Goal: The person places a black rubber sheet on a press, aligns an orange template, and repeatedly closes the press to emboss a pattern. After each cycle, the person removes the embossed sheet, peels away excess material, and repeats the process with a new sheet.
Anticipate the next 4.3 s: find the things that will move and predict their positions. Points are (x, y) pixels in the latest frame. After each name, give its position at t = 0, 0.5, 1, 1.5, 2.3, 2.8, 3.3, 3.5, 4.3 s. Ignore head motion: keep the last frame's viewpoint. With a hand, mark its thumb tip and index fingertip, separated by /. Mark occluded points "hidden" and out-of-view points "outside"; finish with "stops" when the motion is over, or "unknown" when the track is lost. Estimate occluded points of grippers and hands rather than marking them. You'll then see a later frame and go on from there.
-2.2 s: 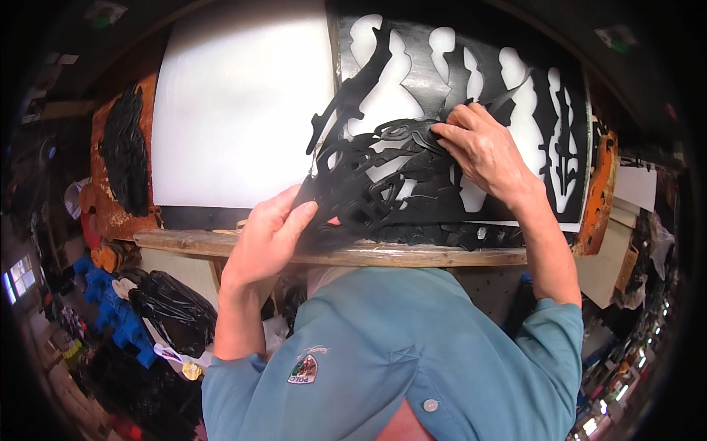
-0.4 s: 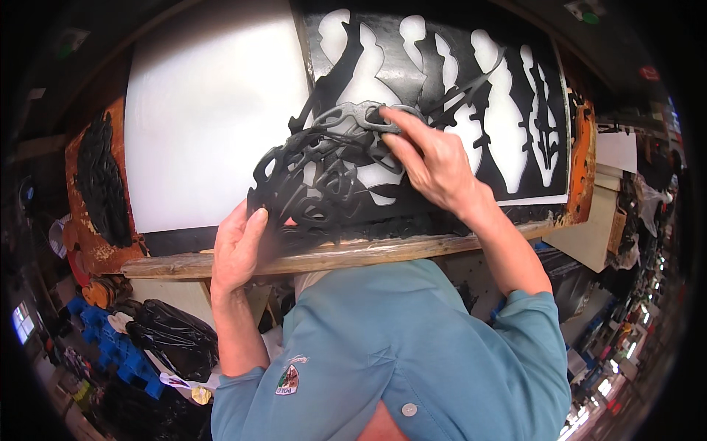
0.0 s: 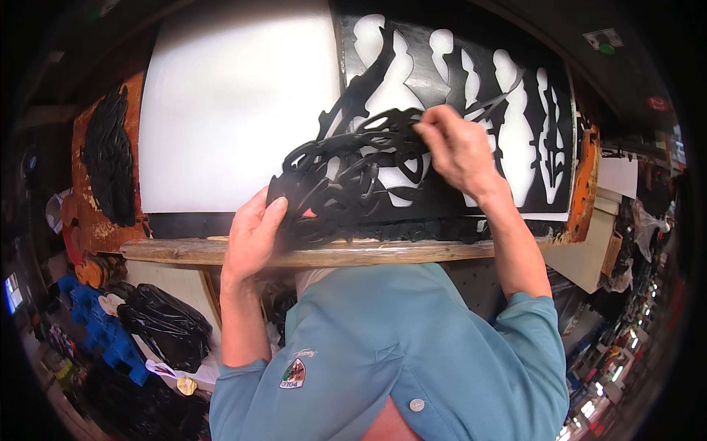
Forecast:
bundle of black rubber cut-outs: (337, 182) (357, 182) (298, 189) (315, 179) (279, 175) (98, 139) hidden hidden hidden
left hand: (284, 200)/(301, 188) (300, 193)/(314, 187) (231, 186)/(245, 179) (249, 178)/(253, 151) (219, 195)/(221, 166) (48, 141)/(61, 107) unknown
right hand: (421, 123)/(428, 122) (496, 118)/(498, 125) (445, 322)/(449, 325) (442, 220)/(419, 230) (458, 126)/(454, 125) (455, 131)/(453, 129) (461, 126)/(459, 125) (465, 127)/(463, 126) (503, 140)/(503, 136)

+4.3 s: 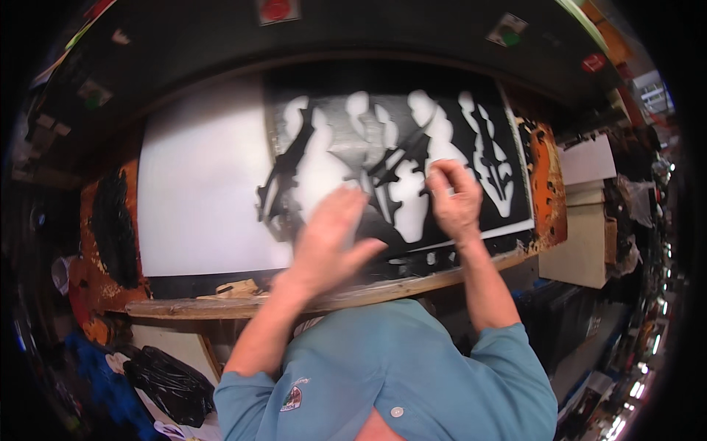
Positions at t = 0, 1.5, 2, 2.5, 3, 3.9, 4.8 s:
large black rubber sheet: (387, 154) (396, 183) (392, 175) (393, 169) (387, 181) (383, 183) (389, 191)
orange cutting die template: (541, 171) (532, 173) (540, 180) (567, 166) (586, 164) (476, 165) (479, 178)
left hand: (370, 246)/(360, 198) (392, 346)/(378, 353) (385, 350)/(381, 331) (273, 194)/(264, 178) (260, 196)/(248, 179) (259, 195)/(248, 179) (268, 194)/(256, 176)
right hand: (430, 173)/(430, 169) (535, 220)/(541, 178) (542, 205)/(549, 177) (595, 209)/(565, 162) (621, 209)/(587, 150) (471, 216)/(494, 172) (531, 154)/(531, 147)

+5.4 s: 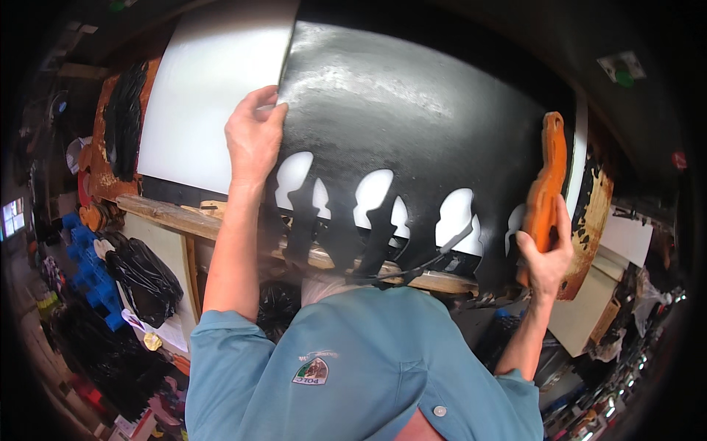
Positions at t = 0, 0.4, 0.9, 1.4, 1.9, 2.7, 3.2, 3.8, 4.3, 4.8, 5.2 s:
large black rubber sheet: (414, 143) (406, 112) (368, 164) stops
orange cutting die template: (547, 193) (412, 118) (349, 86) (349, 102) (322, 119) hidden hidden (323, 158) (333, 128) (367, 123) (420, 110)
left hand: (282, 105)/(272, 90) (289, 124)/(287, 107) (290, 121)/(288, 104) (288, 150)/(284, 141) (324, 225)/(312, 233) (338, 186)/(321, 183) (335, 183)/(326, 191) (327, 244)/(319, 248) (303, 166)/(301, 141) (327, 162)/(323, 168) (318, 167)/(314, 160)
right hand: (522, 232)/(558, 193) (393, 206)/(424, 124) (331, 160)/(343, 84) (349, 192)/(360, 112) (344, 182)/(356, 121) (450, 211)/(457, 217) (459, 210)/(464, 216) (353, 210)/(384, 153) (325, 183)/(358, 118) (375, 164)/(395, 111) (419, 167)/(446, 105)

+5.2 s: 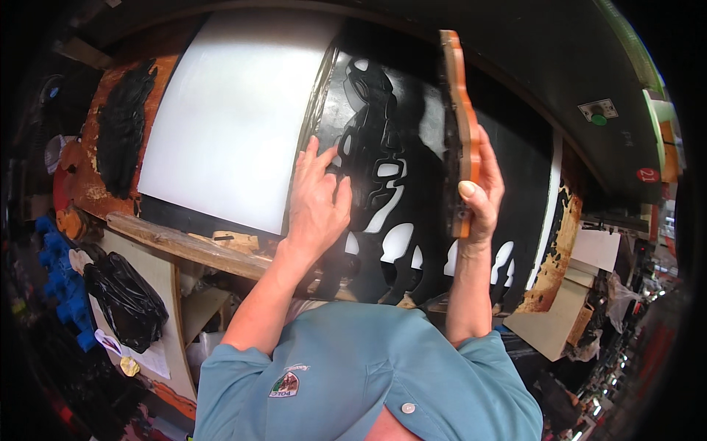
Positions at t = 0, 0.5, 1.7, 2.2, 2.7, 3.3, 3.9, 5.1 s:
orange cutting die template: (461, 132) (447, 154) (445, 184) (436, 208) (436, 208) (436, 208) (436, 208) (445, 296)
left hand: (341, 180)/(335, 172) (343, 174)/(343, 153) (374, 266)/(367, 272) (366, 245)/(354, 253) (371, 246)/(358, 251) (365, 238)/(347, 247) (359, 327)/(347, 334) (386, 341)/(378, 344)
right hand: (462, 185)/(471, 128) (425, 213)/(453, 164) (435, 234)/(475, 202) (581, 258)/(575, 252) (502, 258)/(503, 263) (498, 266)/(499, 268) (459, 320)/(485, 302) (442, 361)/(452, 305)

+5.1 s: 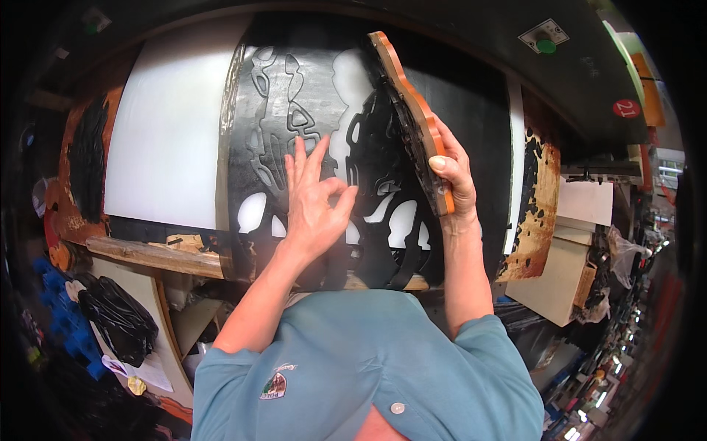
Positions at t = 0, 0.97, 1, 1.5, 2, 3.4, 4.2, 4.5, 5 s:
orange cutting die template: (412, 119) (427, 124) (427, 125) (427, 126) (419, 144) hidden (406, 145) (407, 145) (408, 132)
left hand: (353, 190)/(343, 198) (359, 162)/(355, 126) (358, 161)/(355, 126) (354, 152)/(352, 123) (324, 242)/(326, 246) (340, 226)/(333, 219) (329, 243)/(326, 241) (332, 252)/(328, 252) (369, 170)/(367, 143)
right hand: (429, 162)/(421, 113) (415, 189)/(439, 136) (415, 188)/(439, 135) (414, 181)/(442, 131) (413, 212)/(454, 163) (433, 232)/(436, 229) (494, 152)/(496, 158) (419, 187)/(445, 145) (399, 188)/(420, 136)

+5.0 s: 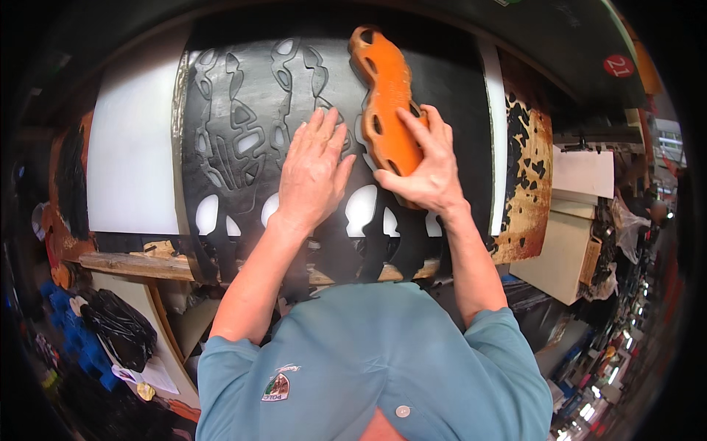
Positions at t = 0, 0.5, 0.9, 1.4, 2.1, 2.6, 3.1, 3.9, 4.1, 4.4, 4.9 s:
orange cutting die template: (389, 108) (418, 111) (469, 113) (454, 111) (451, 114) (453, 120) (461, 128) hidden hidden hidden (500, 165)
left hand: (348, 157)/(342, 126) (398, 171)/(384, 169) (373, 178)/(358, 186) (361, 175)/(351, 130) (364, 171)/(359, 134) (362, 166)/(360, 143) (360, 243)/(360, 244) (386, 225)/(374, 227) (396, 232)/(377, 235) (395, 232)/(377, 233) (396, 237)/(382, 241)
right hand: (384, 174)/(404, 112) (431, 160)/(432, 100) (481, 167)/(468, 113) (446, 172)/(460, 125) (446, 168)/(457, 121) (447, 172)/(465, 119) (456, 169)/(484, 131) (516, 197)/(514, 200) (475, 214)/(476, 216) (464, 215)/(465, 214) (464, 226)/(465, 222)

